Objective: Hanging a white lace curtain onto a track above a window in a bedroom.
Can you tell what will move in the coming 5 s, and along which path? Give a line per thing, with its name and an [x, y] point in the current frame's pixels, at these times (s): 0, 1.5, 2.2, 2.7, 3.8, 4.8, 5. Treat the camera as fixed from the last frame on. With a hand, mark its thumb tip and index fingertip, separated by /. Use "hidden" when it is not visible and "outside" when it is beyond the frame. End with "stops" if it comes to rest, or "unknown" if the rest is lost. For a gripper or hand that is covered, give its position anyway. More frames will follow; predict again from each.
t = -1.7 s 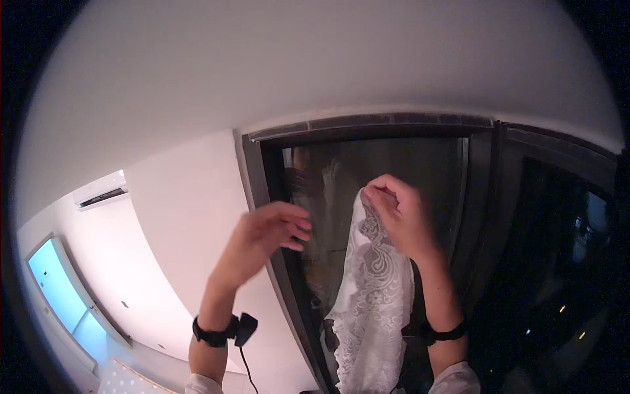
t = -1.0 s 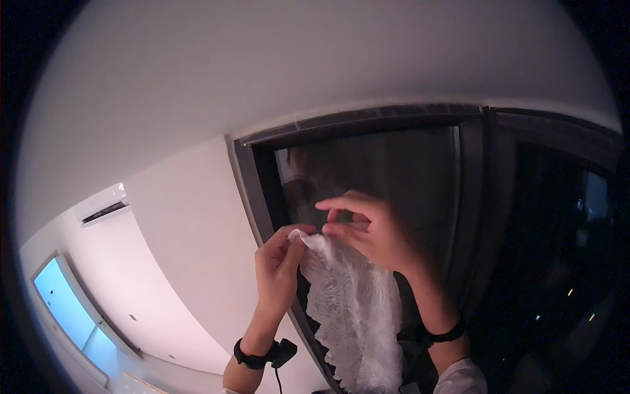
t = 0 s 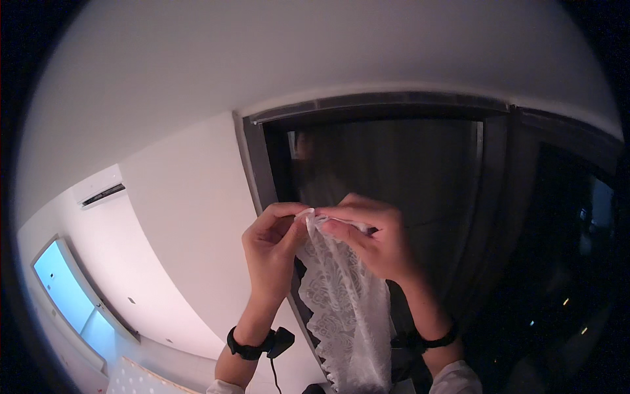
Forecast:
white lace curtain: [346, 305] [321, 266] [335, 266] [331, 264] [328, 265] [333, 253] [346, 261]
left hand: [305, 217]/[307, 211] [251, 120]/[252, 117] [271, 122]/[271, 112] [272, 119]/[273, 113] [279, 124]/[277, 122] [285, 119]/[279, 124] [290, 128]/[285, 132]
right hand: [327, 228]/[321, 211] [280, 114]/[283, 102] [293, 118]/[295, 111] [302, 112]/[308, 104] [303, 123]/[301, 118] [338, 129]/[342, 127] [346, 128]/[350, 123]

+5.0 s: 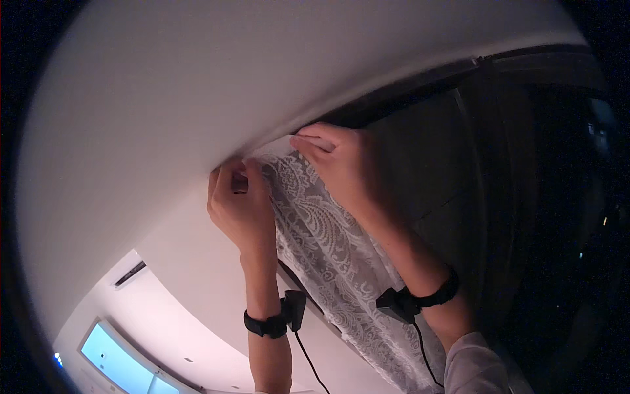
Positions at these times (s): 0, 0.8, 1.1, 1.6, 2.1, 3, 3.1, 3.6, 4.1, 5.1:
white lace curtain: [345, 271] [330, 273] [331, 272] [329, 269] [331, 266] [336, 267] [335, 265] [327, 266] [335, 264] [342, 261]
left hand: [248, 161]/[246, 166] [243, 182]/[240, 177] [245, 170]/[239, 168] [249, 162]/[244, 162] [255, 163]/[254, 154] [266, 176]/[257, 162] [259, 176]/[250, 162] [260, 167]/[253, 162] [263, 161]/[257, 163] [267, 153]/[262, 163]
right hand: [296, 140]/[301, 134] [251, 157]/[255, 150] [251, 155]/[256, 149] [263, 152]/[274, 146] [272, 143]/[288, 139] [276, 148]/[277, 141] [271, 155]/[273, 147] [263, 150]/[264, 147] [271, 145]/[279, 143] [283, 140]/[285, 138]

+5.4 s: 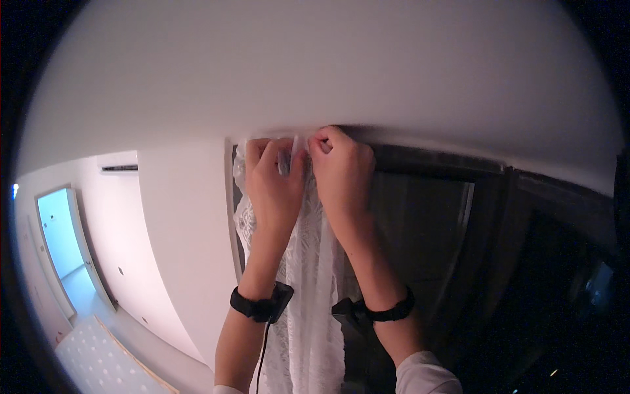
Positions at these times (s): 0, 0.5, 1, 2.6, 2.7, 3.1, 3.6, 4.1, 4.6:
white lace curtain: [303, 271] [302, 284] [326, 274] [322, 267] [323, 268] [323, 264] stops
left hand: [296, 151]/[289, 143] [309, 177]/[314, 145] [315, 184]/[314, 153] [329, 143]/[319, 148] [329, 143]/[319, 148] [330, 142]/[322, 150] [328, 145]/[319, 150] [347, 151]/[337, 153] [345, 144]/[334, 151]
right hand: [315, 136]/[321, 138] [324, 141]/[330, 136] [401, 185]/[399, 180] [343, 139]/[356, 136] [344, 139]/[356, 135] [349, 141]/[360, 136] [380, 148]/[384, 147] [369, 143]/[374, 141] [358, 138]/[362, 132]

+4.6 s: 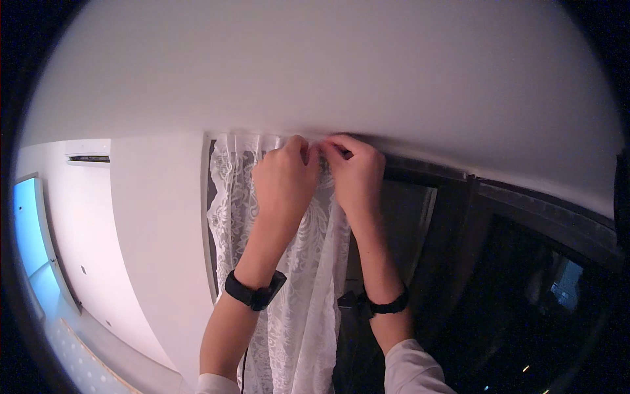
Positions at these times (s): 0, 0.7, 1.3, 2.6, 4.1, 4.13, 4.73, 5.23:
white lace curtain: [290, 258] [300, 263] [305, 268] [307, 266] [319, 264] [318, 266] [319, 255] [332, 260]
left hand: [314, 146]/[303, 152] [311, 143]/[301, 148] [331, 157]/[319, 152] [326, 141]/[318, 145] [344, 148]/[333, 152] [344, 147]/[333, 150] [347, 155]/[342, 154] [363, 159]/[357, 154]
right hand: [327, 141]/[331, 136] [371, 170]/[370, 166] [352, 150]/[354, 149] [368, 155]/[368, 155] [373, 158]/[375, 157] [373, 159]/[375, 157] [370, 157]/[371, 154] [371, 157]/[366, 151]

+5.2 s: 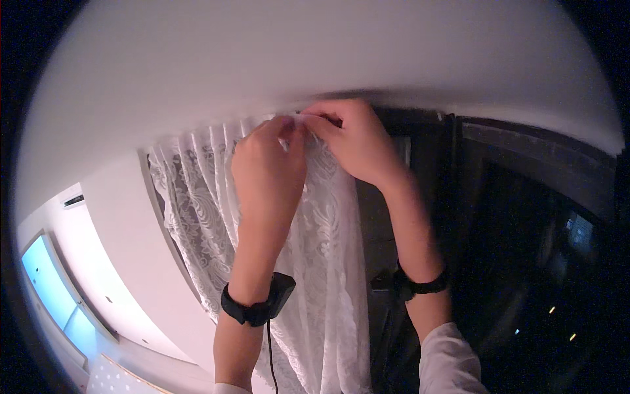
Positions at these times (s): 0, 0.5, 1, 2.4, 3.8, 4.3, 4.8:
white lace curtain: [287, 248] [286, 248] [286, 249] [302, 248] [320, 242] [318, 241] [323, 237]
left hand: [296, 125]/[291, 121] [299, 119]/[294, 119] [299, 114]/[290, 122] [325, 115]/[317, 121] [343, 116]/[333, 116] [345, 119]/[338, 120] [346, 112]/[333, 117]
right hand: [309, 120]/[305, 114] [337, 109]/[342, 107] [319, 109]/[326, 109] [337, 111]/[345, 104] [362, 115]/[363, 107] [364, 111]/[367, 105] [395, 144]/[392, 126]

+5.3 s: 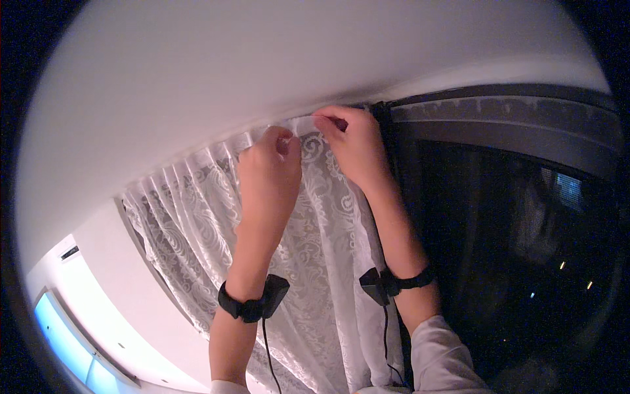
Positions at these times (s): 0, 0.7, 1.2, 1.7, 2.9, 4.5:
white lace curtain: [280, 254] [280, 249] [287, 251] [287, 248] [334, 305] outside
left hand: [292, 140]/[290, 139] [290, 120]/[283, 128] [291, 123]/[286, 126] [300, 133]/[296, 119] unknown
right hand: [316, 118]/[319, 114] [304, 119]/[310, 110] [336, 122]/[336, 113] [333, 117]/[333, 114] [416, 289]/[416, 271] outside

